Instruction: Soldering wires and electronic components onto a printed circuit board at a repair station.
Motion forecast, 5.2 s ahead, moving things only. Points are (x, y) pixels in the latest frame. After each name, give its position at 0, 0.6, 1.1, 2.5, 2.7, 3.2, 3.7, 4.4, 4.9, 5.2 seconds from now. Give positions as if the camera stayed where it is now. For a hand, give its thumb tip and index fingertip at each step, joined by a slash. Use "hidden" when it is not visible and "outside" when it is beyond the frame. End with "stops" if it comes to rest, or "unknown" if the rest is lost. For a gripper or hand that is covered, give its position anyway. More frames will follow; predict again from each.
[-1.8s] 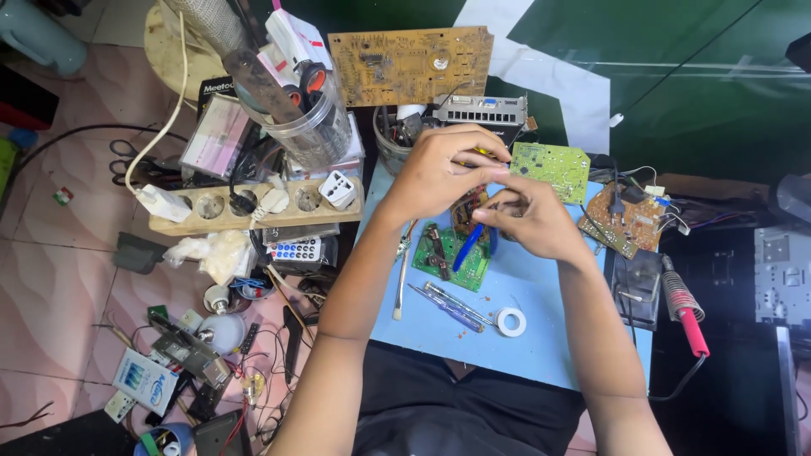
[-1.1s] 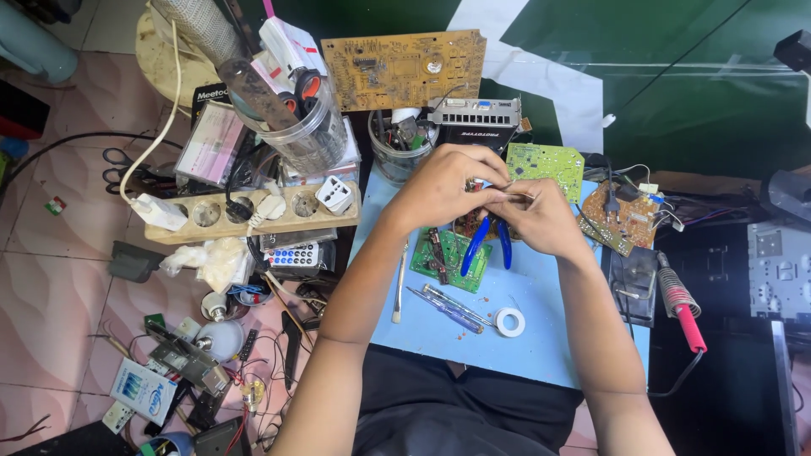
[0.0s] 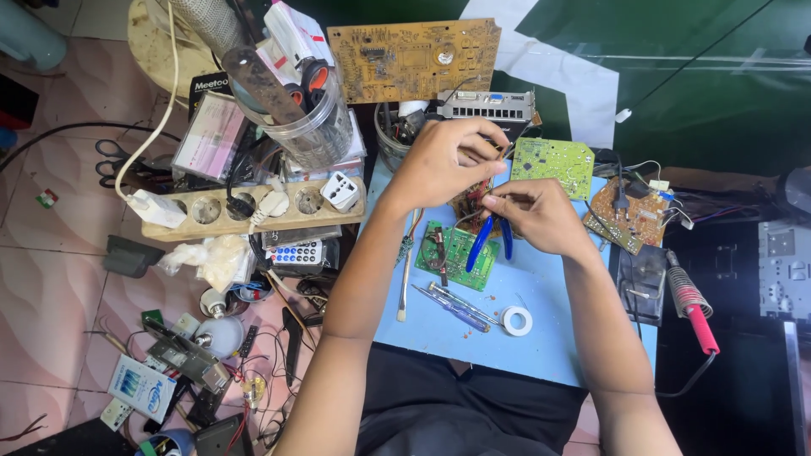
blue-handled wire cutters: (492, 232) (501, 236) (508, 232) (507, 240) (507, 240) (510, 231) (513, 231) (511, 225) (551, 183) (540, 183)
thin multicolored wire bundle: (487, 171) (491, 174) (498, 169) (508, 173) (503, 163) (507, 143) (507, 138) (521, 116) (537, 208) (536, 207)
small brown circuit board with red wires: (471, 203) (473, 200) (479, 203) (484, 205) (483, 207) (488, 214) (499, 221) stops
left hand: (501, 166)/(508, 141) (497, 152)/(501, 126) (482, 167)/(501, 153) (516, 160)/(517, 124) (515, 171)/(519, 144) (535, 181)/(519, 100) (531, 157)/(517, 99) (520, 131)/(527, 120) (541, 223)/(545, 225) (537, 222)/(547, 217)
right hand: (487, 202)/(484, 210) (493, 203)/(489, 208) (505, 198)/(501, 202) (503, 205)/(499, 212) (504, 205)/(500, 211) (505, 191)/(503, 196) (514, 189)/(510, 198) (514, 206)/(514, 176) (574, 153)/(591, 129) (554, 158)/(579, 122)

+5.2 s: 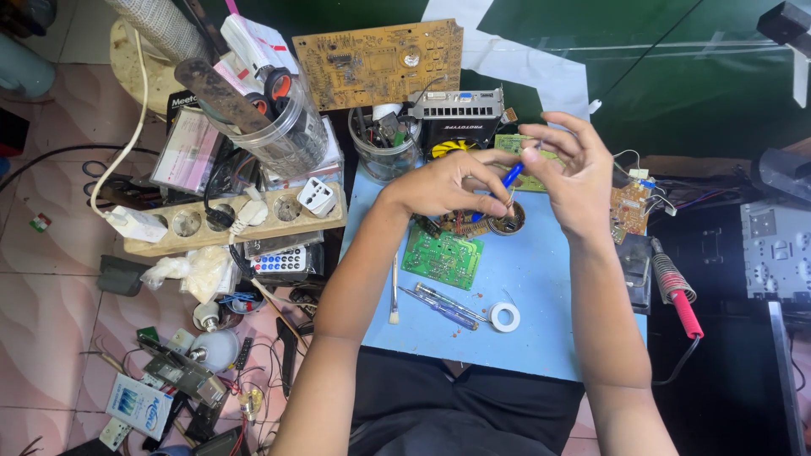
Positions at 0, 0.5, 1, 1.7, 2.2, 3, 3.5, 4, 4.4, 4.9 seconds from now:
blue-handled wire cutters: (511, 176) (517, 152) (537, 156) (534, 174) (536, 175) (527, 175) (518, 179) (512, 187) (517, 186) (506, 176)
thin multicolored wire bundle: (507, 199) (503, 169) (500, 140) (509, 150) (504, 151) (502, 162) (493, 163) stops
left hand: (509, 214)/(519, 209) (513, 200)/(521, 191) (499, 158)/(505, 147) (499, 155)/(506, 148) (495, 147)/(506, 147) (499, 158)/(506, 159) (487, 159)/(496, 168) stops
right hand: (524, 150)/(546, 114) (507, 169)/(505, 135) (547, 142)/(512, 149) (516, 167)/(511, 176) (520, 169)/(512, 176) (513, 174)/(507, 188) (506, 170)/(515, 206) (509, 168)/(502, 206) (509, 170)/(512, 211) (501, 167)/(514, 211)

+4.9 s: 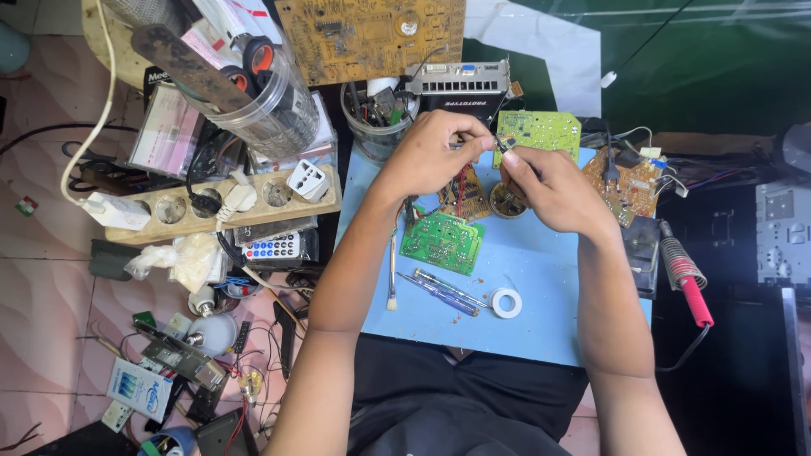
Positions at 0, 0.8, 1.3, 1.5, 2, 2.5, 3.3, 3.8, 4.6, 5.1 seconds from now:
blue-handled wire cutters: (509, 157) (497, 154) (508, 161) (507, 159) (506, 158) (507, 157) (506, 160) (503, 156) (524, 146) (517, 162)
thin multicolored wire bundle: (492, 141) (481, 138) (485, 137) (484, 136) (484, 130) (488, 121) (487, 122) (480, 125) (467, 125) (482, 136)
left hand: (488, 139)/(495, 147) (474, 132)/(483, 142) (475, 136)/(486, 140) (475, 138)/(485, 137) (480, 125)/(491, 128) (483, 115)/(499, 114) (485, 115)/(496, 129) (482, 117)/(491, 127) (477, 125)/(486, 124) (475, 150)/(486, 136)
right hand: (504, 148)/(518, 195) (496, 146)/(497, 187) (495, 145)/(499, 183) (497, 142)/(499, 183) (495, 140)/(491, 176) (512, 131)/(494, 172) (511, 135)/(500, 179) (501, 137)/(498, 178) (510, 143)/(520, 172) (499, 171)/(510, 160)

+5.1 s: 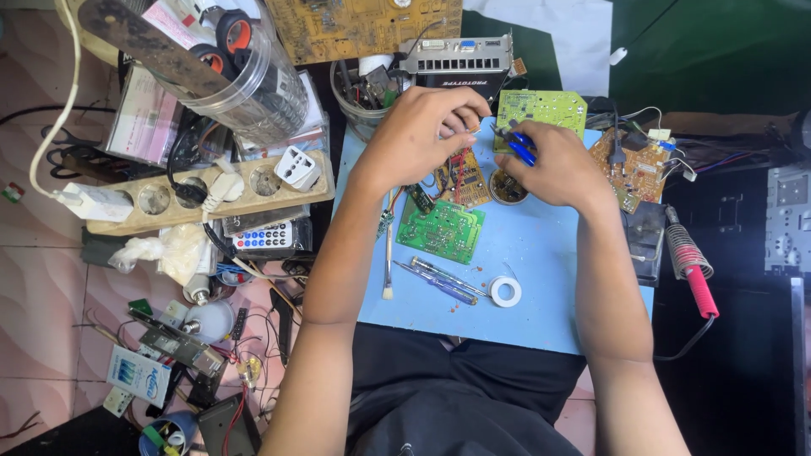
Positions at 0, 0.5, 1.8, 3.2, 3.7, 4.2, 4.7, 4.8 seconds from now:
blue-handled wire cutters: (518, 147) (491, 159) (566, 140) (575, 142) (551, 149) (565, 138) (548, 149) (550, 152)
small narrow circuit board with cable: (623, 198) (623, 198) (538, 164) (511, 151) (498, 148) (500, 133) (492, 133) (492, 136)
left hand: (474, 135)/(486, 120) (486, 113)/(490, 79) (450, 125)/(473, 94) (486, 145)/(498, 140) (497, 142)/(507, 148) (481, 135)/(503, 113) (475, 122)/(485, 123) (473, 124)/(483, 129)
right hand: (499, 156)/(512, 145) (457, 185)/(464, 155) (528, 150)/(527, 136) (531, 150)/(530, 126) (513, 164)/(512, 142) (523, 152)/(525, 131) (513, 165)/(512, 148) (513, 168)/(512, 152)

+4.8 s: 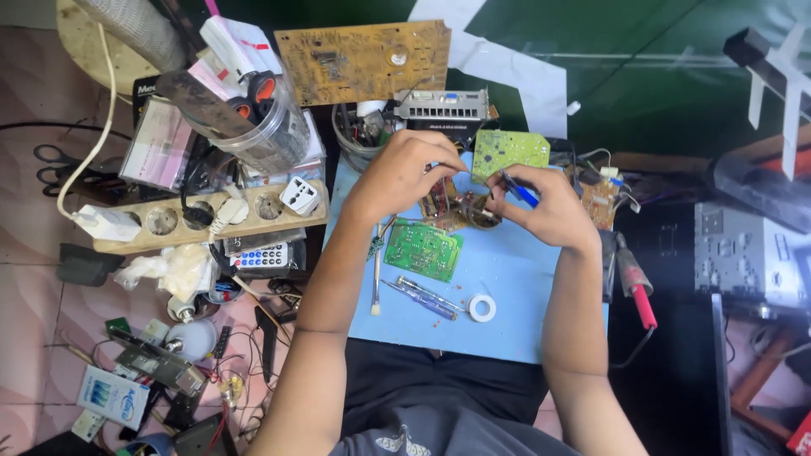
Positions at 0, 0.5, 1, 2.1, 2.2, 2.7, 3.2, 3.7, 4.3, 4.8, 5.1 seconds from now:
blue-handled wire cutters: (520, 190) (530, 174) (530, 180) (536, 164) (537, 163) (526, 174) (529, 177) (522, 174) (524, 168) (533, 157) (523, 156)
small narrow circuit board with cable: (471, 176) (485, 168) (486, 174) (487, 180) (486, 178) (479, 182) (470, 176) (469, 183) (469, 176) (477, 166) (474, 167)
left hand: (456, 166)/(464, 171) (461, 170)/(473, 177) (469, 153)/(484, 157) (479, 180)/(483, 177) (476, 179)/(481, 178) (477, 183)/(482, 182) (487, 187)/(486, 176) (478, 205)/(479, 171) (471, 190)/(473, 174) (489, 192)/(485, 157) (472, 184)/(477, 158)
right hand: (489, 203)/(489, 189) (493, 193)/(499, 173) (498, 192)/(499, 178) (502, 188)/(504, 164) (502, 185)/(506, 160) (495, 188)/(497, 169) (496, 178)/(498, 165) (488, 177)/(499, 165) (487, 182)/(501, 165) (500, 169)/(511, 153) (494, 166)/(497, 152)

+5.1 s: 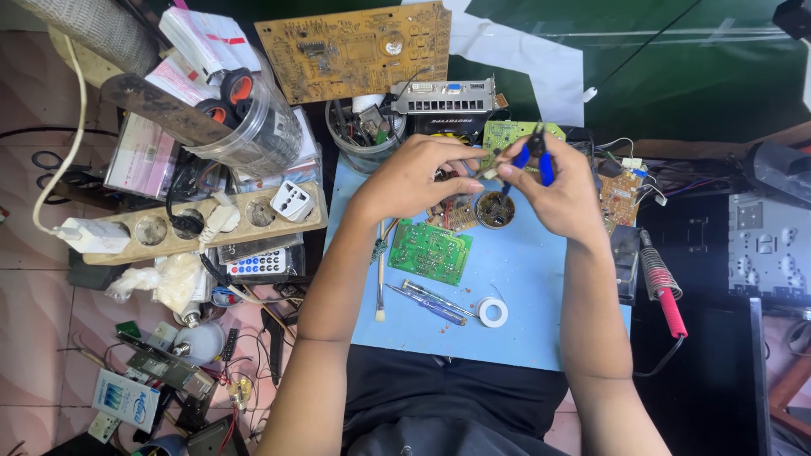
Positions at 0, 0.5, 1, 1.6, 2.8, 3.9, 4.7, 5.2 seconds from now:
blue-handled wire cutters: (535, 155) (526, 159) (505, 166) (516, 163) (500, 200) (499, 214) (505, 215) (502, 207)
small narrow circuit board with cable: (482, 168) (476, 164) (470, 157) (470, 154) (478, 156) (483, 180) (485, 165) (485, 160)
left hand: (479, 188)/(484, 159) (463, 184)/(468, 158) (469, 176)/(473, 143) (470, 171)/(474, 140) (481, 171)/(483, 143) (483, 197)/(487, 174) (485, 181)/(493, 155) (489, 177)/(494, 149)
right hand: (503, 166)/(506, 151) (493, 170)/(500, 152) (478, 187)/(484, 176) (478, 183)/(489, 167) (476, 206)/(493, 226) (474, 220)/(496, 228) (483, 214)/(500, 232) (481, 204)/(498, 227)

